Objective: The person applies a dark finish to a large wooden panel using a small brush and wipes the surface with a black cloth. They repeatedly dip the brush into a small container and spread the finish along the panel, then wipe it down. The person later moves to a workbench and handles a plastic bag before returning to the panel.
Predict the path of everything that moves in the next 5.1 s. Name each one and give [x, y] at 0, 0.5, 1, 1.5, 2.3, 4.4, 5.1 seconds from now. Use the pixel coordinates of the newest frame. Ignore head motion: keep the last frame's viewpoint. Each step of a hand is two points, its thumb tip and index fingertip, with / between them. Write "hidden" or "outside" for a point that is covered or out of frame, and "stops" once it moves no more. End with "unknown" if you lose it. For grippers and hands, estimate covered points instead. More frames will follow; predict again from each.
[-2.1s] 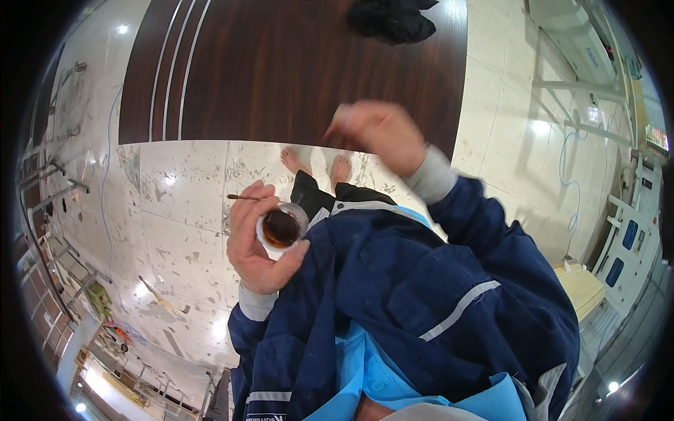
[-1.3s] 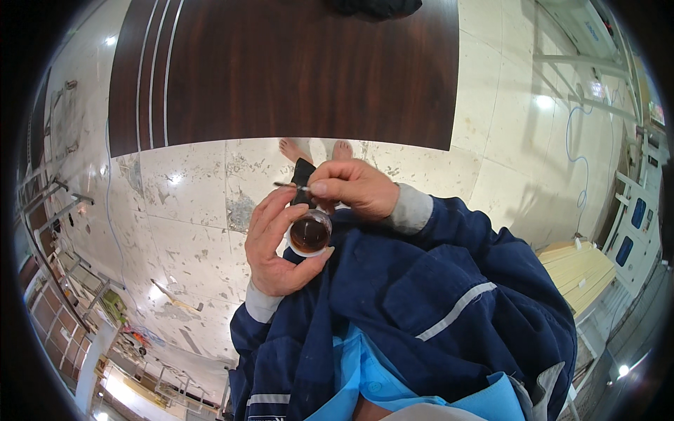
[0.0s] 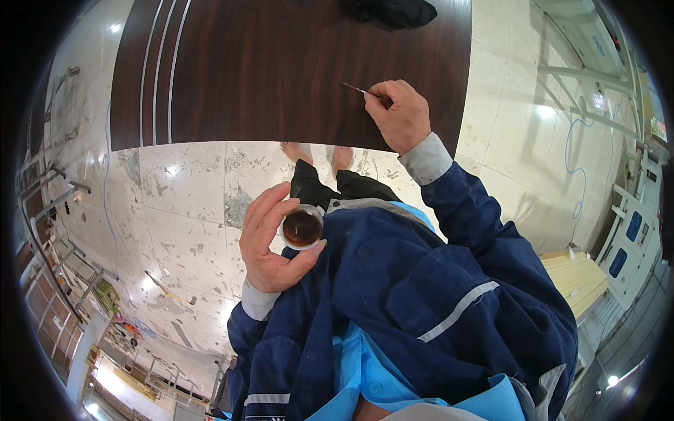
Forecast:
small white cup of dark finish: [302, 227] [291, 230] [291, 232] [290, 232] [289, 234] [231, 236] [151, 205]
small thin brush: [359, 91] [379, 107] [385, 150] [358, 130] [361, 106] [195, 224] [128, 195]
black cloth: [391, 12] [391, 12] [391, 12] [391, 12] [391, 12] [405, 27] [277, 7]
right hand: [369, 99]/[373, 96] [394, 118]/[399, 115] [397, 158]/[400, 156] [371, 139]/[374, 136] [372, 117]/[376, 114] [404, 53]/[405, 32] [285, 41]/[286, 29]

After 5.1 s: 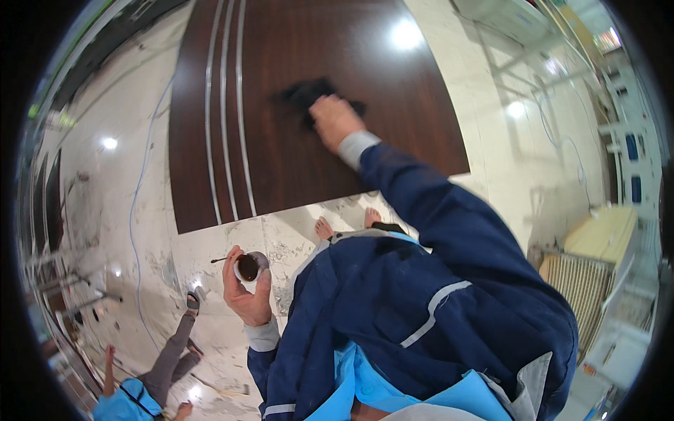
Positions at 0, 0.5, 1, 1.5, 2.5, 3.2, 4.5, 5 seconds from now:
small white cup of dark finish: [250, 267] [273, 230] [369, 259] [331, 309] [234, 268] [361, 261] [542, 347] [540, 376]
small thin brush: [222, 260] hidden hidden hidden hidden [384, 236] [371, 364] [455, 398]
black cloth: [314, 98] [475, 283] [442, 271] [449, 205] [340, 126] [340, 126] hidden hidden
left hand: [266, 273]/[240, 252] [286, 243]/[271, 212] [375, 277]/[366, 245] [346, 319]/[324, 298] [249, 277]/[222, 248] [360, 277]/[378, 245] [536, 350]/[543, 347] [536, 378]/[541, 376]
right hand: [324, 124]/[321, 115] [488, 271]/[492, 280] [451, 259]/[446, 262] [466, 202]/[460, 197] [270, 200]/[264, 204] [393, 246]/[381, 249] [367, 364]/[364, 360] [453, 399]/[450, 397]

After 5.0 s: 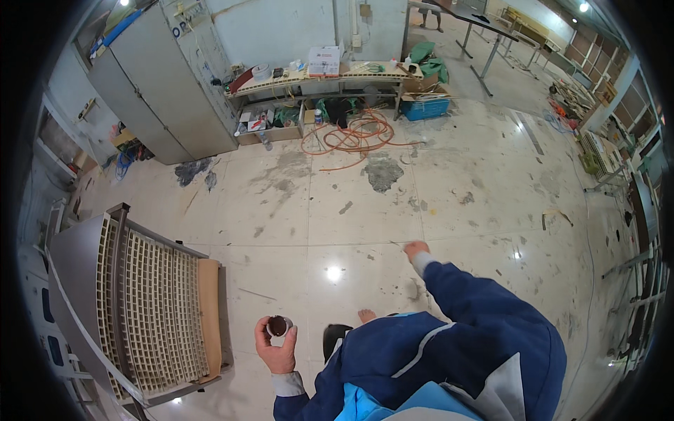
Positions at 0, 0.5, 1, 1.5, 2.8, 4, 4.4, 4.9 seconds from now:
small white cup of dark finish: [278, 326] [214, 214] [234, 121] [248, 98] [122, 136] [75, 171] [71, 177] [70, 164]
small thin brush: [398, 244] [373, 213] [365, 174] hidden hidden hidden [113, 158] [112, 143]
left hand: [294, 330]/[270, 319] [223, 217]/[213, 209] [240, 125]/[233, 118] [252, 102]/[243, 96] [127, 133]/[121, 137] [77, 168]/[75, 174] [73, 174]/[71, 179] [72, 164]/[70, 164]
right hand: [406, 248]/[407, 251] [379, 216]/[381, 219] [368, 177]/[369, 181] [374, 157]/[375, 159] [258, 127]/[259, 128] [163, 147]/[166, 146] [114, 158]/[115, 157] [112, 147]/[113, 146]

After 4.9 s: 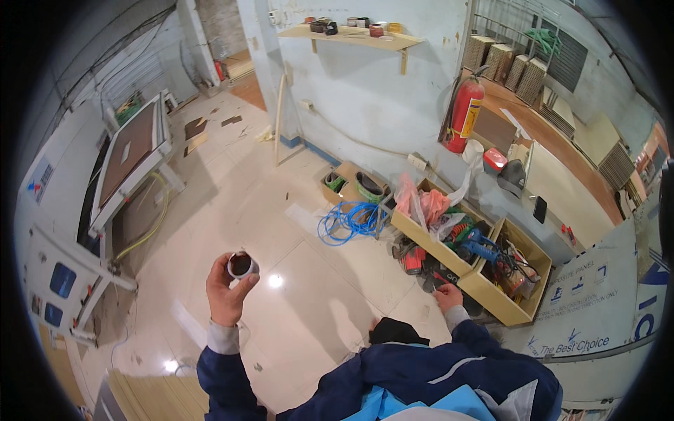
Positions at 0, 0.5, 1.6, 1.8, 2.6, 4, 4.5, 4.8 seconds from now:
small white cup of dark finish: [241, 265] [327, 82] [400, 32] [400, 32] [394, 32] stops
small thin brush: [439, 278] [433, 175] [416, 41] [409, 36] [404, 40] hidden hidden hidden
flat gray blade strip: hidden [353, 39] [353, 39] [353, 39] [359, 40] [424, 266] [371, 67] [344, 32]
left hand: [254, 277]/[239, 255] [334, 93]/[327, 81] [404, 38]/[396, 34] [405, 38]/[396, 35] [351, 48]/[353, 39] [408, 259]/[412, 263] [366, 80]/[364, 76] [340, 36]/[336, 35]
right hand: [433, 292]/[437, 289] [434, 179]/[434, 178] [418, 50]/[421, 49] [411, 41]/[414, 43] [415, 44]/[418, 47] [423, 263]/[417, 265] [436, 265]/[433, 266] [449, 223]/[447, 225]

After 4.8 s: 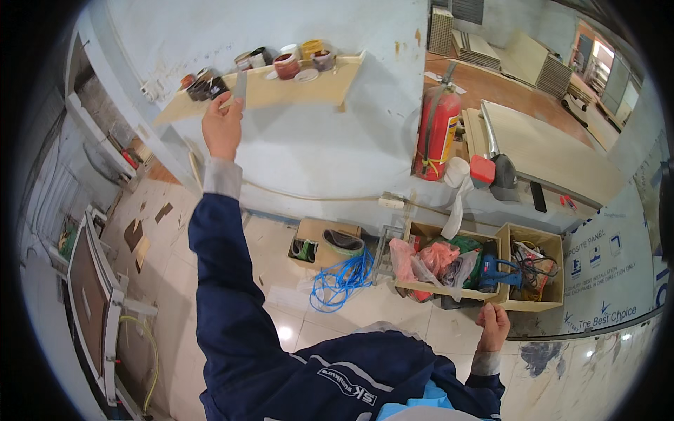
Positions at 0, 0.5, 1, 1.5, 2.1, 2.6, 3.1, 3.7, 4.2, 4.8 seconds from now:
left hand: [237, 98]/[229, 96] [464, 224]/[462, 217] [534, 405]/[533, 405] [577, 403]/[573, 402] unknown
right hand: [490, 307]/[486, 306] [491, 370]/[489, 369] [531, 405]/[528, 402] [577, 405]/[576, 404] unknown

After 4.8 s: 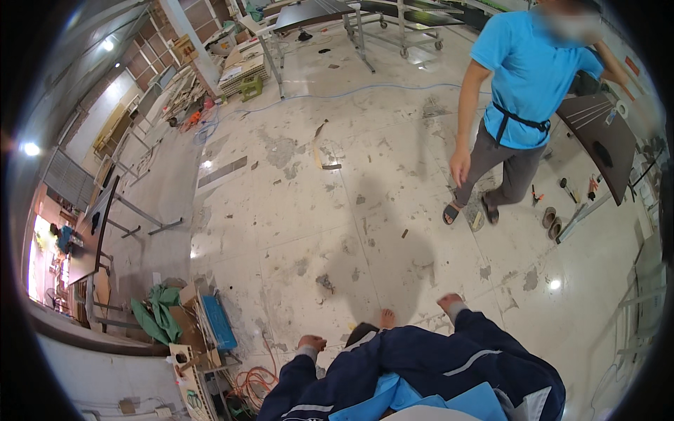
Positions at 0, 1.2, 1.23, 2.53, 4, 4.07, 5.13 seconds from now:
left hand: [327, 340]/[325, 345] [368, 138]/[361, 146] [368, 142]/[360, 149] [417, 94]/[415, 97] [411, 90]/[417, 93] [414, 91]/[418, 94] [486, 124]/[486, 126]
right hand: [436, 301]/[440, 303] [456, 151]/[457, 158] [456, 144]/[458, 150] [488, 116]/[489, 118] [397, 62]/[397, 62] [396, 65]/[395, 65] [407, 162]/[402, 166]

